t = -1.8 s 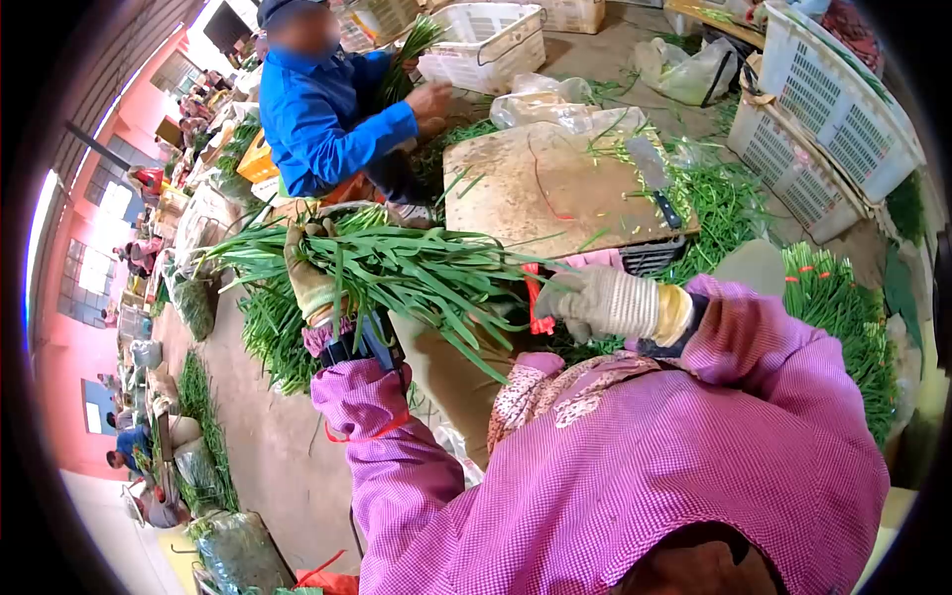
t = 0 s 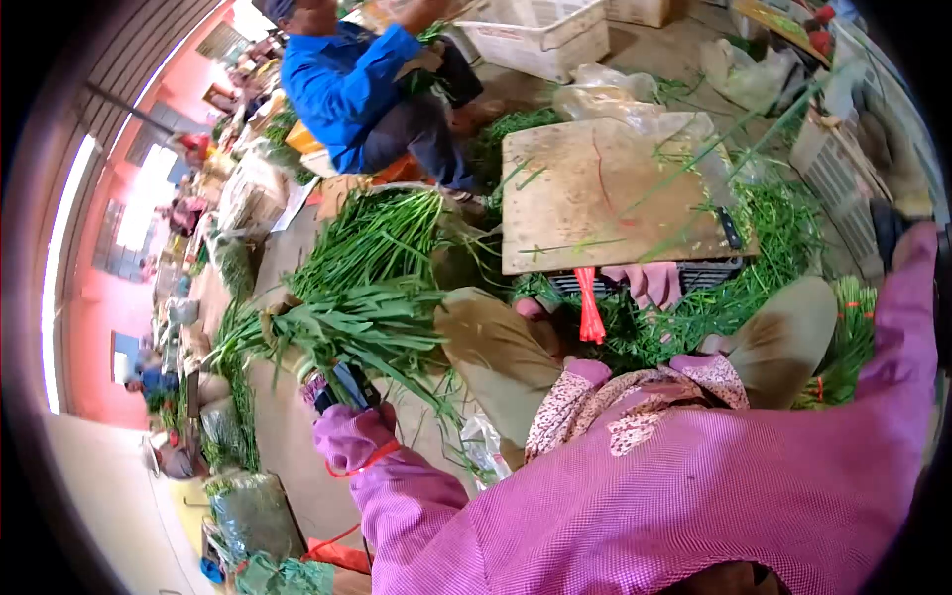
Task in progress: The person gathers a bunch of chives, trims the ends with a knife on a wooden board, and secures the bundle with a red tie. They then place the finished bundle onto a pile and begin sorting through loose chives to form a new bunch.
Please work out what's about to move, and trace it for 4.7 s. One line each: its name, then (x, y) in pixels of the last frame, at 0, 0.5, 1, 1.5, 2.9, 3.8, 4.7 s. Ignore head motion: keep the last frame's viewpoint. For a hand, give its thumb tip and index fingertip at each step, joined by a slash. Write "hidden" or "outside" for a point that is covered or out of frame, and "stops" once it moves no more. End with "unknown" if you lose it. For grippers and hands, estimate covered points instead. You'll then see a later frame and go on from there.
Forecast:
bunch of green chives: (339, 324) (357, 326) (361, 324) (365, 328) (352, 338) (335, 374) (607, 349)
left hand: (283, 321)/(280, 314) (278, 301)/(288, 293) (279, 293)/(292, 286) (278, 301)/(290, 292) (270, 315)/(279, 300) (330, 370)/(344, 365) (618, 418)/(612, 370)
right hand: (870, 102)/(853, 88) (766, 149)/(772, 140) (551, 331)/(534, 325) (510, 335)/(513, 339) (515, 369)/(509, 383) (678, 343)/(665, 314) (735, 217)/(726, 217)

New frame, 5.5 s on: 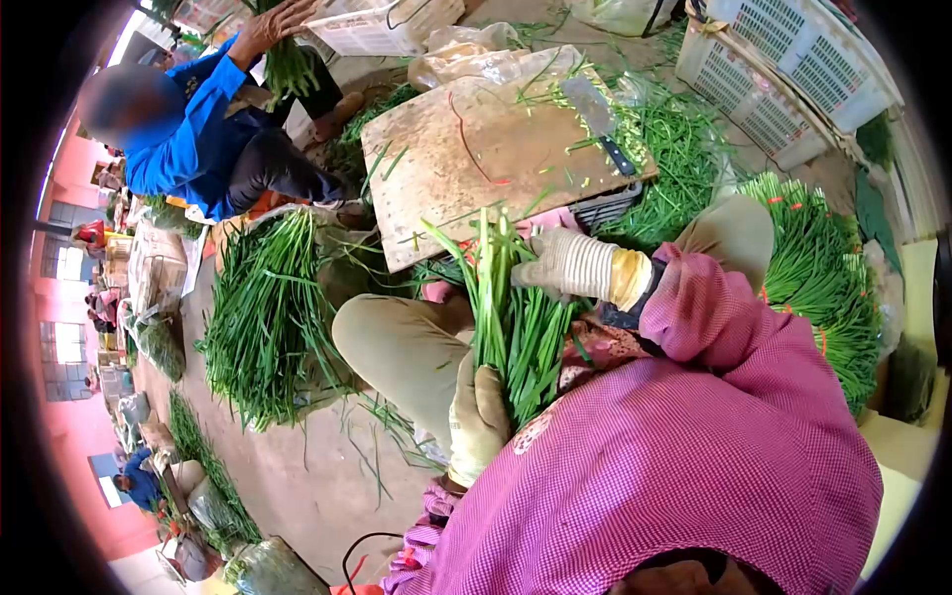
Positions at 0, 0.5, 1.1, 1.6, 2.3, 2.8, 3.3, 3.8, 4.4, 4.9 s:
bunch of green chives: (518, 330) (531, 317) (545, 322) (545, 319) (562, 315) (552, 310) (532, 316) (514, 318) (521, 325) (528, 322)
left hand: (485, 365)/(483, 347) (492, 357)/(497, 349) (494, 358)/(507, 344) (512, 362)/(502, 330) (523, 379)/(527, 333) (519, 368)/(504, 330) (510, 356)/(508, 341) (478, 358)/(491, 347) (477, 365)/(497, 361) (479, 364)/(500, 359)
right hand: (514, 268)/(533, 266) (608, 113)/(617, 113) (532, 242)/(509, 222) (533, 259)/(529, 245) (548, 158)/(545, 148) (572, 149)/(566, 139) (552, 260)/(565, 238) (608, 140)/(606, 127) (565, 217)/(559, 207) (554, 194)/(556, 186)

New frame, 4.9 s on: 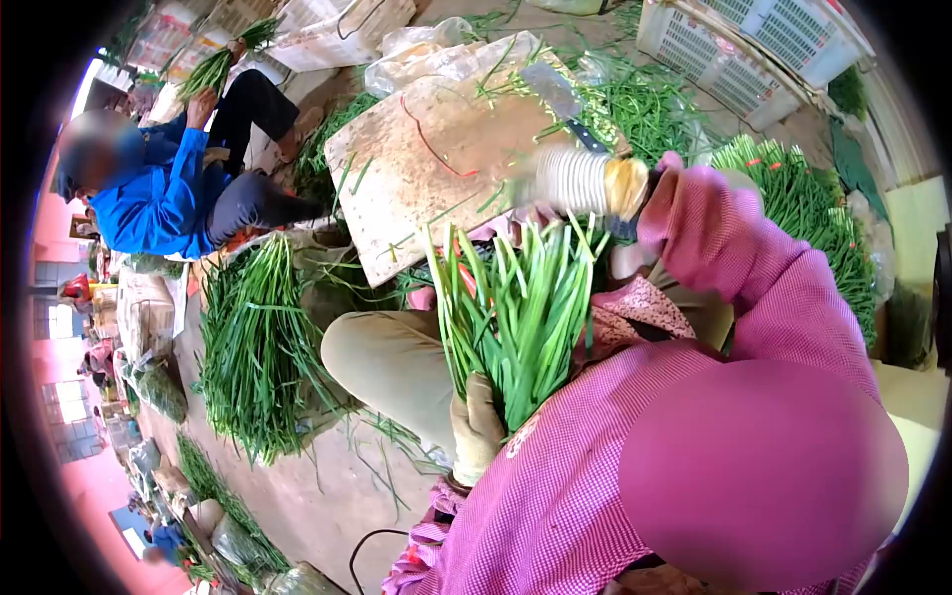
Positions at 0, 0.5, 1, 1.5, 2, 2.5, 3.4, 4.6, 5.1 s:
bunch of green chives: (515, 324) (518, 328) (518, 319) (489, 332) (484, 342) (485, 345) (475, 350) (492, 339) (481, 336)
left hand: (471, 374)/(492, 365) (474, 370)/(491, 361) (496, 370)/(487, 339) (498, 395)/(503, 373) (489, 393)/(504, 379) (467, 384)/(485, 376) (443, 383)/(471, 367) (521, 425)/(450, 352) (474, 346)/(486, 322)
right hand: (525, 189)/(526, 180) (514, 239)/(506, 233) (591, 275)/(596, 270) (559, 160)/(560, 156) (500, 264)/(490, 253) (582, 72)/(585, 69) (502, 306)/(487, 260) (480, 266)/(480, 264) (492, 250)/(493, 244)

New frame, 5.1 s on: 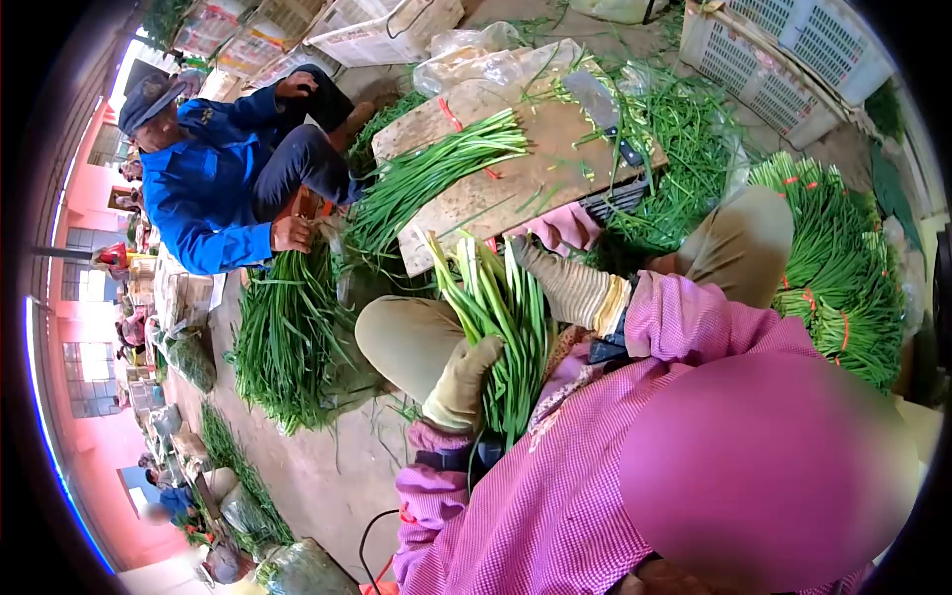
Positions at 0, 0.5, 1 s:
bunch of green chives: (503, 327) (528, 312) (546, 325)
left hand: (495, 335)/(510, 315) (536, 330)/(545, 313) (548, 350)/(497, 294)
right hand: (520, 247)/(522, 242) (521, 205)/(505, 213) (530, 284)/(544, 239)

